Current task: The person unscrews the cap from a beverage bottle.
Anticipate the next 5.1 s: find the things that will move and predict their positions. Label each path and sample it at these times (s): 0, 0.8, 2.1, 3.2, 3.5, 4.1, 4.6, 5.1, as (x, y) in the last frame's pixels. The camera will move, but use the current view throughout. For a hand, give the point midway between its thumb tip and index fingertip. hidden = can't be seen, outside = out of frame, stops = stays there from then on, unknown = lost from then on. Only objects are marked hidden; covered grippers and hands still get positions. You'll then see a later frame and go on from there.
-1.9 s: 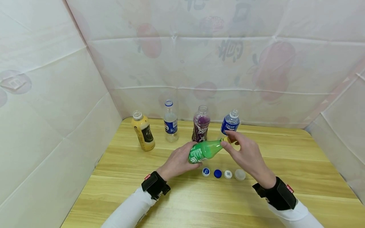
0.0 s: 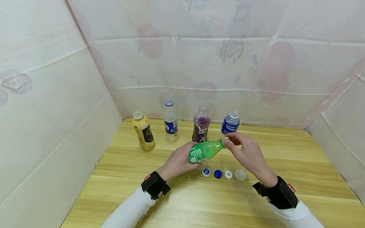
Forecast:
green plastic soda bottle: (205, 151) (206, 151) (204, 149) (204, 148) (204, 148) (205, 147) (205, 142) (212, 144)
yellow bottle cap: (226, 141) (228, 141) (247, 157) (250, 176) (250, 176) (252, 177) hidden hidden
left hand: (197, 156) (197, 156) (195, 154) (195, 154) (195, 154) (196, 153) (200, 149) (207, 151)
right hand: (223, 139) (224, 141) (244, 161) (247, 180) (248, 180) (244, 157) (225, 143) (212, 145)

